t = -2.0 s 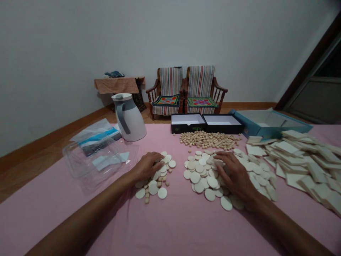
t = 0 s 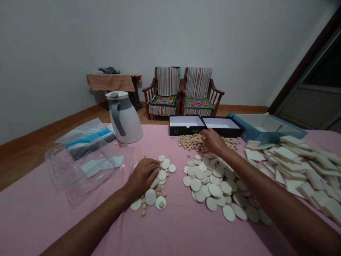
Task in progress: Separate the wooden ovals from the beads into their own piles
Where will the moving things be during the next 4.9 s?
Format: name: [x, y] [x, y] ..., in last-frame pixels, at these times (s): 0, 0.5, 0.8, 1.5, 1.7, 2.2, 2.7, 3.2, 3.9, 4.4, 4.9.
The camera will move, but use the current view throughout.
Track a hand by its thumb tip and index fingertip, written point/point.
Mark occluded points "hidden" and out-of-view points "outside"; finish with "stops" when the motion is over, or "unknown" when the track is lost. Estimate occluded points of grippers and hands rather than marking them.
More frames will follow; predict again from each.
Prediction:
pale wooden oval: [166, 164] [166, 164] [166, 164] [166, 164] [166, 164] [166, 164] [166, 164] [184, 162] [187, 169] hidden hidden
left hand: [159, 170]/[162, 170] [156, 167]/[160, 165] [152, 163]/[154, 162] [153, 163]/[154, 162] [160, 165]/[163, 161] [165, 167]/[168, 165] [163, 168]/[166, 165] [176, 164]/[178, 157] [179, 164]/[183, 159] [168, 172]/[170, 167] [169, 163]/[171, 159]
right hand: [204, 139]/[201, 138] [193, 154]/[189, 154] [190, 148]/[187, 145] [196, 170]/[192, 164] [215, 168]/[211, 162] [219, 164]/[215, 162] [218, 165]/[214, 163] [218, 165]/[214, 163] [217, 167]/[213, 164] stops

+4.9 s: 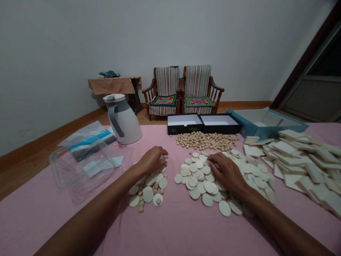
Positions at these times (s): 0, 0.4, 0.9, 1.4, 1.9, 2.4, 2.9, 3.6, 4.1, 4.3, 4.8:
pale wooden oval: hidden [165, 161] [182, 161] hidden hidden hidden hidden hidden hidden hidden hidden
pale wooden oval: hidden hidden hidden hidden hidden hidden hidden hidden [153, 159] [165, 156] [172, 178]
left hand: [166, 162]/[168, 157] [164, 163]/[165, 162] [175, 159]/[177, 154] [159, 162]/[162, 158] [162, 158]/[164, 154] [171, 163]/[175, 156] [162, 172]/[166, 168] [160, 159]/[163, 158] [152, 159]/[156, 160] [160, 157]/[165, 155] [159, 170]/[159, 167]

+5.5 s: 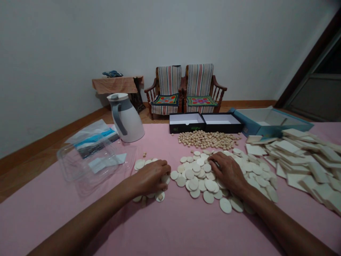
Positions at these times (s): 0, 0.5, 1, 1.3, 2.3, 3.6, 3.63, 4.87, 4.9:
pale wooden oval: [166, 179] [178, 174] hidden hidden hidden hidden hidden hidden hidden
left hand: [165, 184]/[169, 177] [175, 173]/[176, 171] [172, 178]/[174, 176] [184, 181]/[185, 178] [174, 164]/[176, 164] [163, 160]/[163, 159] [165, 160]/[166, 159] [161, 168]/[162, 165] [162, 168]/[162, 164]

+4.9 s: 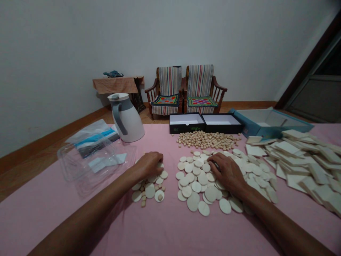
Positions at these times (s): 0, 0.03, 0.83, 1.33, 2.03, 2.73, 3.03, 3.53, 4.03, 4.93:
pale wooden oval: hidden hidden hidden hidden hidden [159, 166] [171, 146] [174, 148] [176, 151] [188, 156]
left hand: [161, 168]/[161, 165] [162, 168]/[162, 165] [160, 159]/[163, 160] [167, 174]/[168, 170] [162, 156]/[166, 155] [157, 170]/[162, 166] [163, 143]/[166, 138] [167, 134]/[166, 131] [176, 153]/[178, 149] [168, 155]/[175, 153]

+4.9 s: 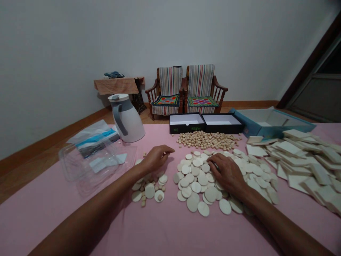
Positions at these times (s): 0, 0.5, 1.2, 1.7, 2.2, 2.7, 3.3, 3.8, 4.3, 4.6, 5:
mixed wooden ovals and beads: [150, 186] [150, 186] [149, 172] [149, 170] [151, 181] [150, 182] [152, 181] stops
left hand: [168, 155]/[175, 153] [137, 163]/[141, 161] [128, 173]/[133, 170] [137, 185]/[134, 190] [127, 195]/[123, 198] [115, 201]/[114, 202] [138, 162]/[139, 162] [143, 160]/[144, 157] [144, 162]/[145, 156] [143, 164]/[145, 157] [140, 167]/[145, 157]
right hand: [210, 164]/[208, 163] [188, 175]/[185, 170] [139, 194]/[139, 192] [151, 190]/[147, 184] [163, 177]/[158, 174] [150, 169]/[150, 170] [152, 169]/[152, 167] [183, 159]/[176, 158] [192, 151]/[189, 151] [193, 147]/[191, 148] [162, 155]/[159, 152]

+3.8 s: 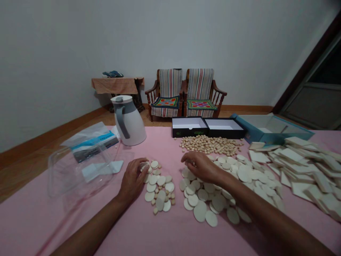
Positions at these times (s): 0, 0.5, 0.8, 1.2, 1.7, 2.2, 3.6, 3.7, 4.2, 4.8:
pale wooden oval: hidden hidden hidden hidden [169, 153] [182, 148] [180, 150] [181, 149] [188, 154] [194, 153]
left hand: [148, 165]/[148, 162] [148, 167]/[149, 161] [147, 170]/[148, 162] [144, 173]/[149, 162] [142, 176]/[148, 161] [143, 171]/[147, 160] [143, 165]/[147, 159] [143, 166]/[147, 160] [145, 166]/[148, 159] [150, 167]/[155, 159]
right hand: [189, 165]/[182, 164] [197, 156]/[193, 156] [197, 152]/[195, 153] [167, 160]/[163, 156] [170, 156]/[169, 151] [158, 166]/[154, 164] [182, 151]/[181, 147] [182, 152]/[180, 148] [204, 154]/[201, 155] [195, 156]/[193, 153]

